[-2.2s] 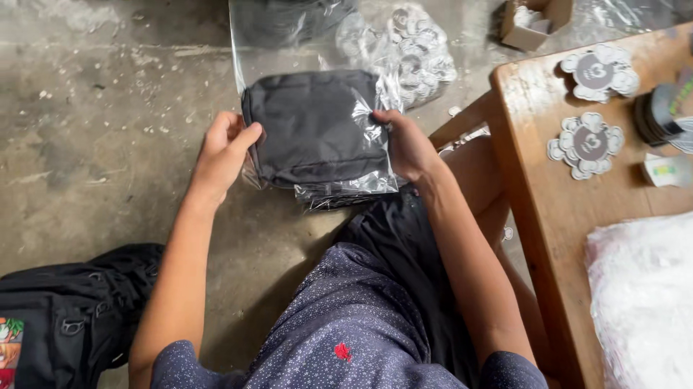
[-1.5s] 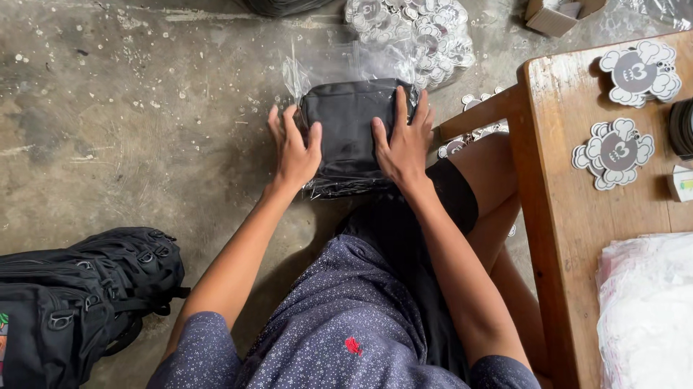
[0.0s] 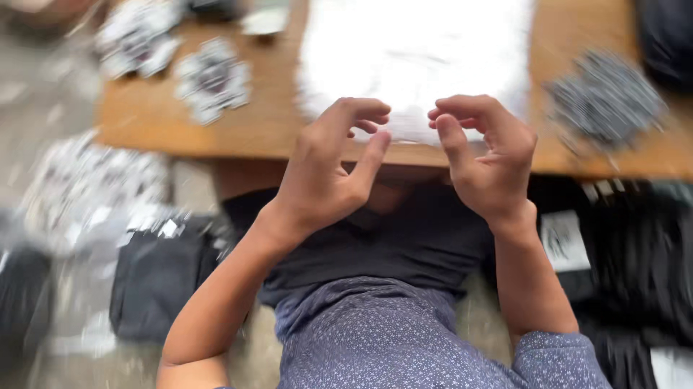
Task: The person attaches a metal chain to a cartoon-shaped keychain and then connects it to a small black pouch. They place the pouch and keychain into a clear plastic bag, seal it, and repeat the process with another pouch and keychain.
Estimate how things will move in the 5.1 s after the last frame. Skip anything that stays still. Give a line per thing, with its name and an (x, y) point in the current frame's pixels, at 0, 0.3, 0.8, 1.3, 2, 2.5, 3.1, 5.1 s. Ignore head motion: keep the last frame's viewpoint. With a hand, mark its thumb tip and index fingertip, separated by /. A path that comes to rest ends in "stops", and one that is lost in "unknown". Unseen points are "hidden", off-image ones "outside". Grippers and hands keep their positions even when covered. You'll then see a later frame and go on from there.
black pouch with Gear5 cartoon patch: (563, 243) (563, 243) (579, 247) (584, 260) outside outside outside outside
left hand: (385, 137)/(386, 115) (642, 209)/(649, 197) (575, 223)/(574, 200) (593, 221)/(593, 199) outside outside outside outside
right hand: (435, 118)/(435, 109) (686, 221)/(679, 216) (588, 295)/(583, 307) (598, 312)/(590, 318) outside (601, 40)/(617, 58) (384, 4)/outside unknown

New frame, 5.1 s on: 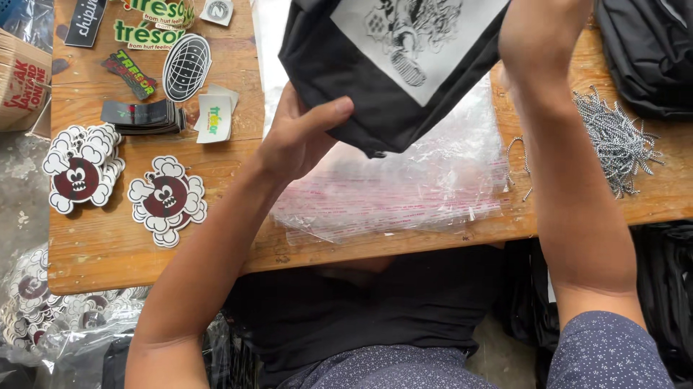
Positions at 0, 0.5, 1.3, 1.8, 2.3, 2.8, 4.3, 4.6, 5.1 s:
black pouch with Gear5 cartoon patch: (401, 49) (395, 49) (407, 59) (379, 95) stops
metal ball chain: hidden hidden hidden hidden hidden hidden (262, 210) (284, 194) (319, 169)
left hand: (349, 105)/(358, 63) (321, 66)/(362, 52) (273, 37)/(304, 2) (353, 102)/(313, 58) (527, 106)/(533, 89) (553, 136)/(554, 125) (110, 234)/(102, 216) (136, 229)/(111, 213) (132, 223)/(103, 206)

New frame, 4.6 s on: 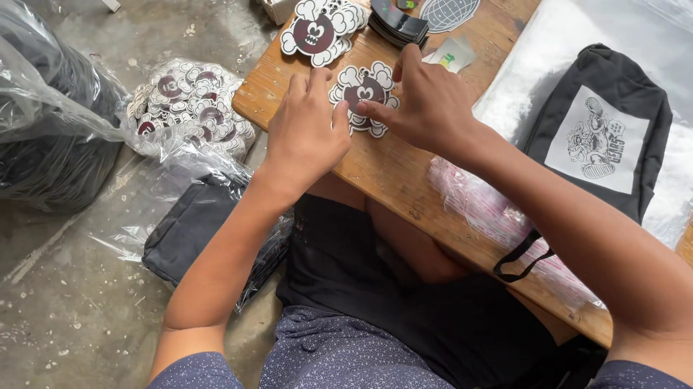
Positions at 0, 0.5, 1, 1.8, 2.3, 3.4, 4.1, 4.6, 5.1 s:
skull and crossbones cartoon tag: (364, 95) (367, 96) (589, 85) (649, 129) (641, 140) (656, 164) (646, 189) (639, 207) (643, 207)
metal ball chain: (504, 167) (565, 170) (646, 173) outside outside outside (675, 209) (639, 234) (642, 246)
left hand: (343, 106)/(334, 79) (351, 99)/(338, 69) (592, 79)/(573, 72) (656, 137)/(650, 131) (645, 144)/(651, 140) (652, 154)/(657, 161) (575, 227)/(615, 224) (609, 217)/(586, 205) (618, 218)/(592, 225)
right hand: (358, 108)/(402, 82) (375, 93)/(405, 79) (659, 62)/(660, 95) outside (685, 143)/outside outside (675, 204)/(683, 206) (598, 252)/(635, 240) (613, 240)/(652, 237)

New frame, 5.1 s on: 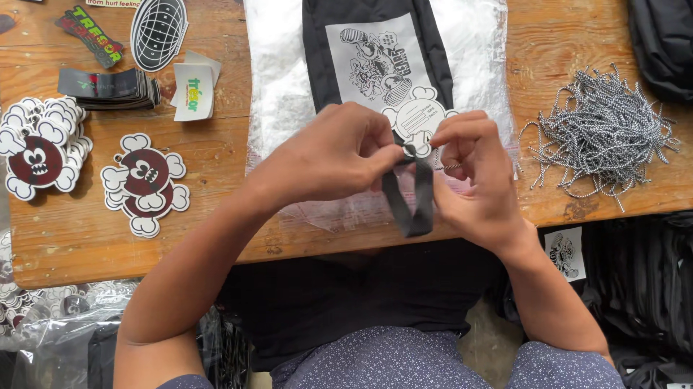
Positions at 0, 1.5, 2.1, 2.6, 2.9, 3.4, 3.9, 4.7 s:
metal ball chain: (435, 162) (432, 130) (433, 130) (421, 129) (419, 148) (415, 145) (418, 143) (418, 150)
left hand: (397, 154)/(380, 177) (424, 128)/(421, 136) (426, 130)/(423, 138) (422, 130)/(416, 141) (425, 133)/(418, 130) (410, 131)/(424, 136) (416, 142)/(410, 154) (408, 134)/(393, 155)
right hand: (420, 166)/(440, 145) (433, 130)/(439, 122) (433, 127)/(439, 120) (423, 134)/(428, 130) (433, 146)/(434, 143) (427, 131)/(431, 139) (423, 135)/(428, 142) (432, 148)/(438, 159)

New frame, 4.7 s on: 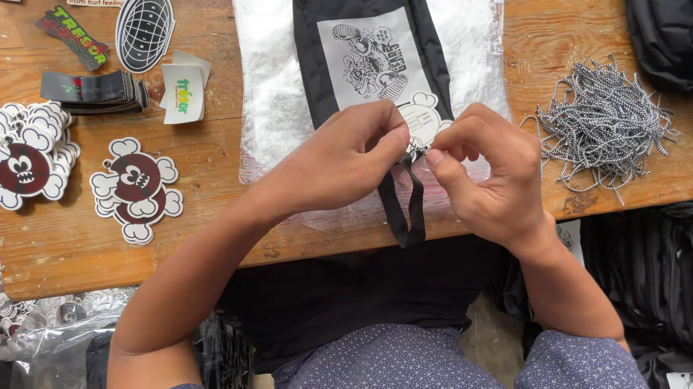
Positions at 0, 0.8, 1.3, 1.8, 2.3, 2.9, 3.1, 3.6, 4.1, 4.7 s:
skull and crossbones cartoon tag: (418, 122) (424, 117) (419, 121) (426, 115) (429, 113) (429, 114) (430, 115) (434, 117) stops
left hand: (406, 133)/(391, 154) (423, 128)/(415, 144) (416, 133)/(390, 161) (424, 138)/(416, 154) (418, 141)/(412, 154) (419, 141)/(407, 156) (415, 139)/(403, 145) (419, 139)/(411, 153) (429, 141)/(420, 153) (420, 145)/(415, 148)
right hand: (431, 147)/(437, 157) (431, 131)/(429, 148) (430, 138)/(438, 152) (430, 142)/(432, 156) (433, 139)/(429, 140) (427, 137)/(432, 149) (426, 140)/(433, 144) (435, 139)/(437, 143) (435, 144)/(442, 143) (445, 142)/(448, 140)

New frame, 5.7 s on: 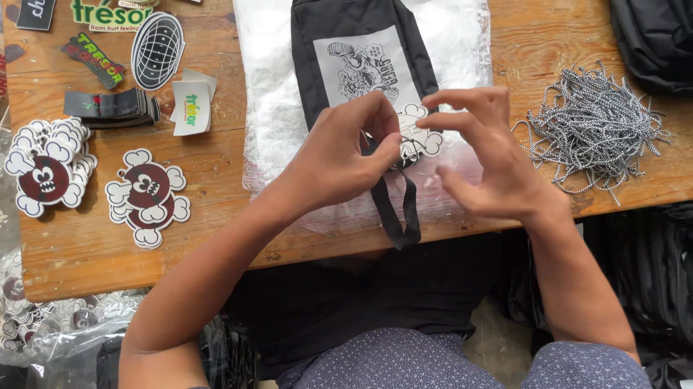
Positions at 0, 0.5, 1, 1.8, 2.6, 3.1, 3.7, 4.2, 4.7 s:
black pouch with Gear5 cartoon patch: (364, 73) (364, 73) (364, 73) (463, 62) (495, 135) (513, 132) (523, 212) (477, 120) (430, 60)
skull and crossbones cartoon tag: (414, 132) (436, 108) (372, 120) (467, 108) (512, 165) (529, 165) (550, 248) (484, 155) (446, 84)
metal ball chain: (409, 151) (396, 139) (396, 139) (444, 172) (517, 212) (531, 212) (559, 305) (480, 206) hidden
clear plastic bag: hidden hidden hidden hidden (372, 131) (367, 132) (419, 112) (447, 126) (444, 106)
left hand: (394, 137)/(392, 142) (353, 105)/(347, 110) (335, 101)/(295, 76) (425, 93)/(401, 61) (380, 174)/(372, 153) (372, 164)/(370, 167) (423, 124)/(415, 122) (454, 155)/(475, 144) (476, 162)/(498, 155)
right hand: (436, 157)/(424, 131) (418, 84)/(388, 80) (386, 74)/(404, 41) (627, 83)/(564, 48) (534, 180)/(551, 147) (550, 183)/(575, 150) (579, 270)/(583, 223) (504, 174)/(523, 134) (478, 111)/(475, 79)

